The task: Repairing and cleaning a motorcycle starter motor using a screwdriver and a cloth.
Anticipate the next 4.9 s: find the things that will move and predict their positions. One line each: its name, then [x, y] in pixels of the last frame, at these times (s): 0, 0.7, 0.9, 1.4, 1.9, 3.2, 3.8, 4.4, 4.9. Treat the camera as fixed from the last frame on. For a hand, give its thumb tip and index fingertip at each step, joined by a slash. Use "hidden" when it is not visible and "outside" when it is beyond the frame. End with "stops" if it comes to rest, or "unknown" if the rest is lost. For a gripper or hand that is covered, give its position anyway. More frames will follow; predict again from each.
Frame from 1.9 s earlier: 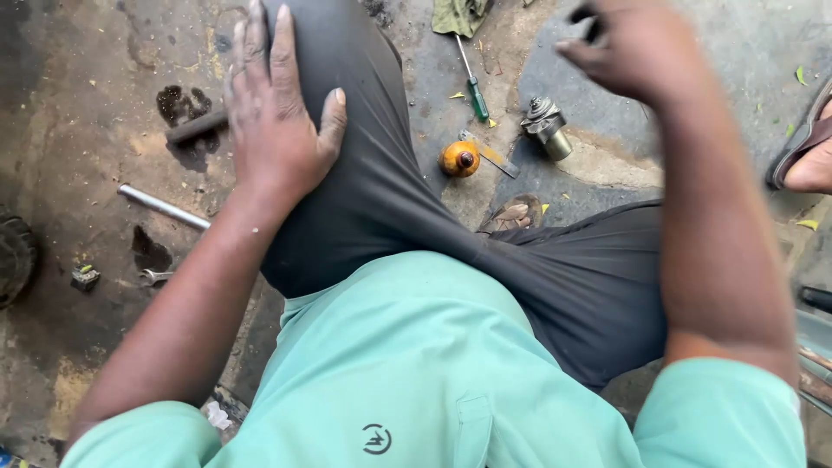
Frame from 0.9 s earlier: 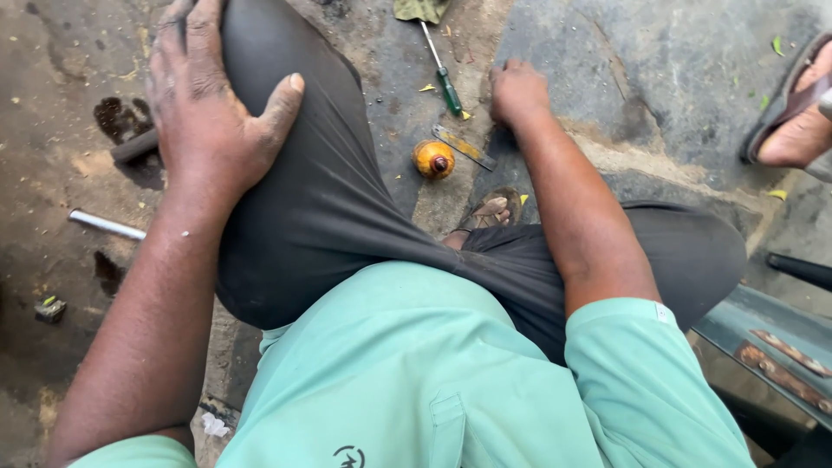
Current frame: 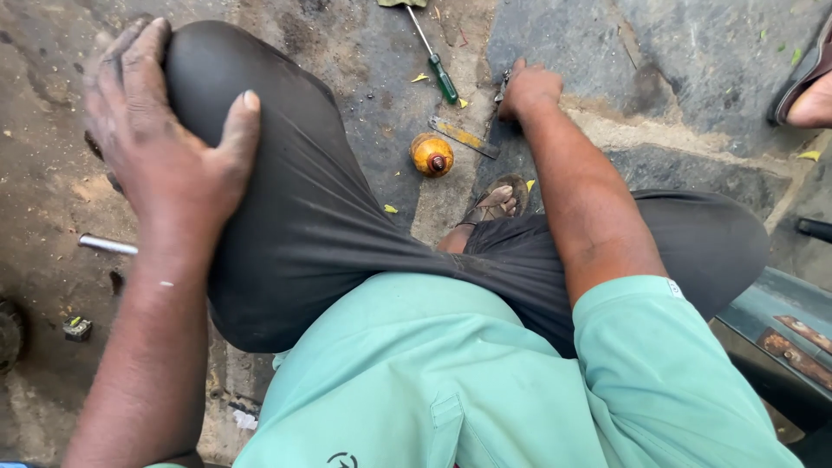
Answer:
metal starter motor: [504, 91] [503, 37] [507, 36] [492, 18] hidden outside [325, 100] [340, 195] [357, 152]
small orange bottle: [432, 155] [428, 122] [427, 112] [424, 87] stops
olive green cloth: [402, 4] [402, 4] [402, 4] [402, 4] [402, 4] outside [484, 92] stops
left hand: [258, 110]/[179, 38] [448, 174]/[446, 172] [444, 153]/[442, 151] [427, 46]/[406, 36] unknown
right hand: [498, 120]/[523, 69] [494, 25]/[523, 15] [500, 23]/[525, 19] [498, 7]/[518, 2] [441, 4]/outside outside outside [524, 128]/[517, 117] [489, 119]/[483, 113]

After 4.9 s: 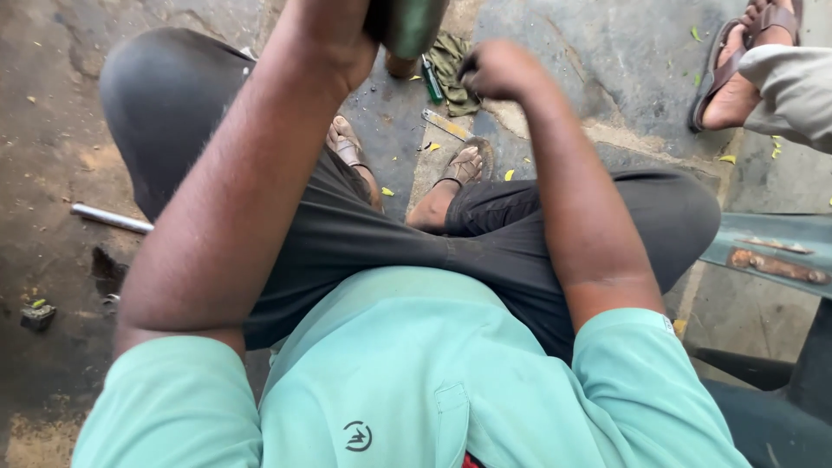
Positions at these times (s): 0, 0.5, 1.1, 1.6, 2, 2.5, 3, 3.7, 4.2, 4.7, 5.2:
metal starter motor: outside outside outside outside [466, 75] [477, 63] [484, 67] [471, 75] [480, 65] [441, 22] [444, 27]
green-handled screwdriver: [430, 78] [430, 78] [441, 59] outside outside outside [529, 3] [532, 23] outside [487, 67] [529, 46]
olive green cloth: [454, 72] [454, 72] [454, 72] [454, 72] [454, 72] [454, 72] [454, 72] [454, 72] [454, 72] [454, 72] [499, 40]
right hand: [466, 76]/[461, 73] [427, 134]/[415, 128] [439, 80]/[451, 54] outside [510, 59]/[509, 17] [504, 65]/[515, 34] [499, 73]/[524, 37] [502, 50]/[526, 68] outside [476, 85]/[481, 88] [513, 31]/[519, 34]

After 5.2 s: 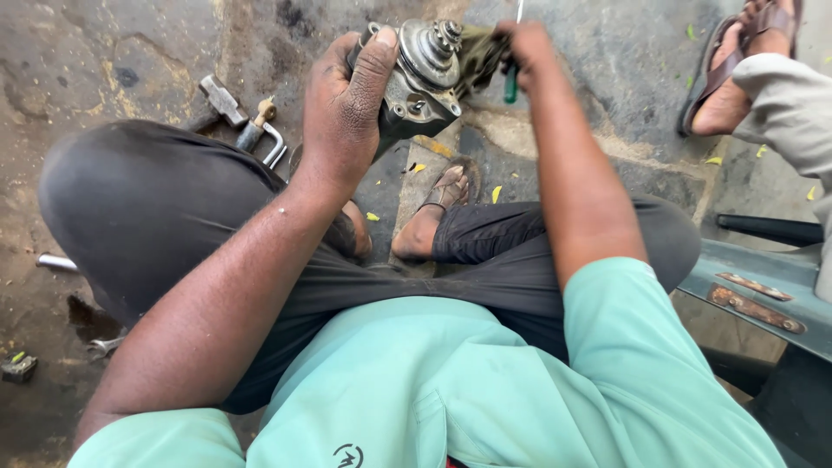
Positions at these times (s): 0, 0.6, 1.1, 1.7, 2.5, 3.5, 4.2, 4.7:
metal starter motor: [416, 81] [438, 142] [416, 154] [416, 147] [434, 149] [426, 137] [423, 160] [418, 135]
green-handled screwdriver: [515, 55] [559, 109] [559, 88] [511, 85] hidden [474, 89] [549, 148] [477, 103]
olive green cloth: [481, 57] [394, 217] [367, 108] [326, 95] [454, 136] [373, 353] hidden [464, 278]
left hand: [387, 42]/[396, 66] [418, 78]/[430, 91] [412, 81]/[445, 102] [408, 80]/[440, 110] [424, 87]/[415, 108] [437, 114]/[400, 100] [419, 80]/[450, 104] [427, 101]/[384, 91]
right hand: [498, 32]/[504, 34] [522, 108]/[519, 62] [509, 123]/[488, 97] [467, 119]/[479, 95] [460, 121]/[493, 109] [458, 103]/[469, 130] [491, 142]/[476, 101] [467, 103]/[478, 109]

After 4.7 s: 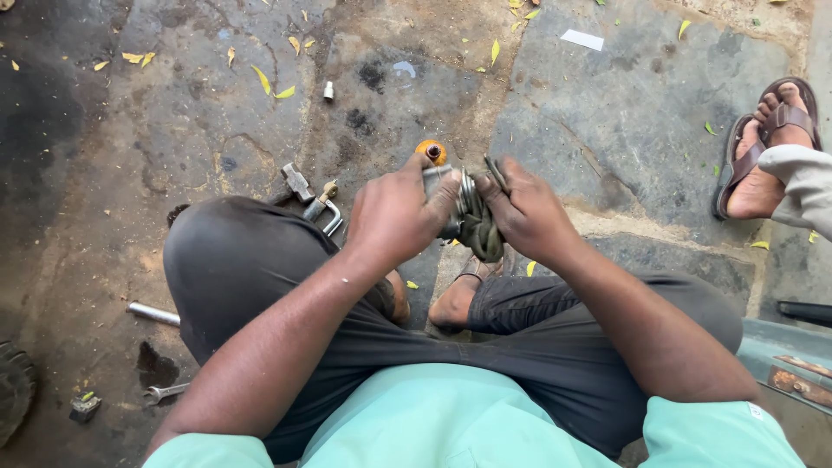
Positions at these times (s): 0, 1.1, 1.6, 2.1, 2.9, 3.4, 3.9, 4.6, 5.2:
green-handled screwdriver: [497, 177] [499, 171] [502, 170] [498, 175] [510, 185] [518, 193] [511, 196] [501, 200] [499, 198]
olive green cloth: [481, 227] [479, 229] [482, 228] [481, 225] [541, 123] [498, 171] [501, 174] [482, 137] [480, 134]
left hand: [456, 175]/[422, 169] [459, 174]/[433, 170] [465, 177]/[436, 166] [464, 170]/[445, 175] [437, 145]/[440, 169] [440, 148]/[457, 175] [453, 165]/[425, 154] [442, 152]/[426, 152] [448, 155]/[433, 163]
right hand: [488, 177]/[498, 182] [480, 184]/[488, 171] [489, 178]/[496, 175] [487, 180]/[493, 169] [549, 154]/[541, 137] [498, 185]/[488, 155] [497, 164]/[498, 162] [484, 179]/[486, 151] [483, 182]/[482, 158]

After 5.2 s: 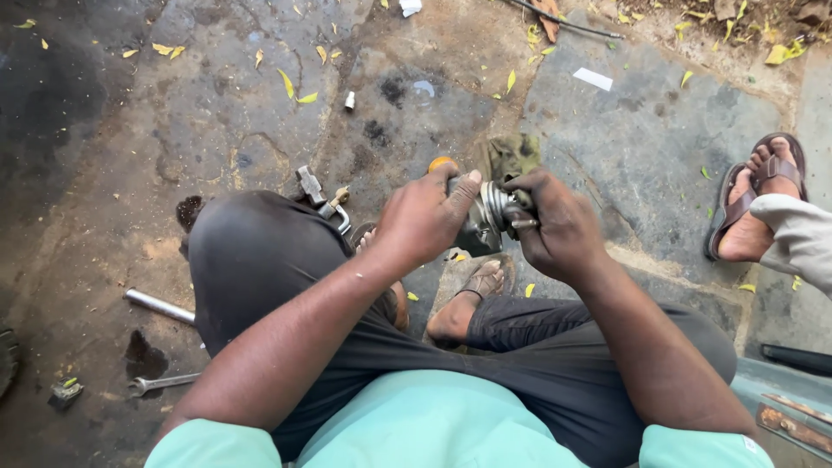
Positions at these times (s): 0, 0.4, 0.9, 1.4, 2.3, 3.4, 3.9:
green-handled screwdriver: [524, 224] [522, 212] [520, 216] [514, 222] [525, 218] [515, 212] [589, 207]
olive green cloth: [511, 162] [517, 196] [515, 192] [516, 203] [486, 263] [485, 259] [560, 219]
left hand: [479, 179]/[460, 185] [472, 173]/[452, 174] [479, 177]/[453, 172] [481, 185]/[452, 177] [487, 201]/[456, 188] [485, 201]/[453, 184] [471, 176]/[462, 200]
right hand: [510, 207]/[510, 185] [507, 198]/[513, 186] [510, 201]/[517, 190] [507, 203]/[511, 192] [508, 201]/[499, 205] [501, 190]/[507, 186] [542, 211]/[540, 195]

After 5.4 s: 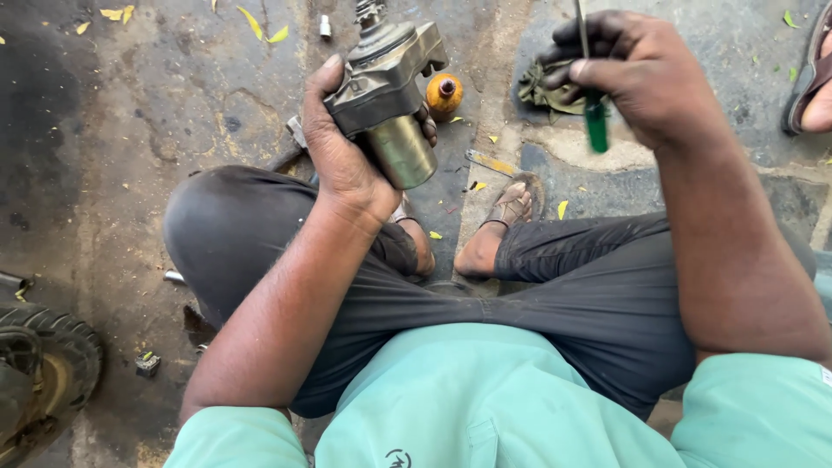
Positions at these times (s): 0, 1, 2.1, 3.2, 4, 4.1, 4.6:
metal starter motor: [386, 101] [341, 99] [342, 100] [351, 93] [324, 74] [333, 78] [343, 54]
green-handled screwdriver: [590, 81] [444, 145] [448, 149] [439, 125] [438, 137] [434, 133] [479, 79]
left hand: [334, 62]/[400, 63] [252, 77]/[333, 58] [252, 83]/[337, 56] [270, 78]/[343, 65] [250, 56]/[309, 32] [256, 58]/[313, 33] [253, 49]/[318, 5]
right hand: [574, 69]/[566, 30] [467, 180]/[447, 137] [461, 182]/[445, 137] [448, 163]/[441, 109] [461, 152]/[432, 124] [450, 156]/[429, 131] [528, 80]/[520, 73]

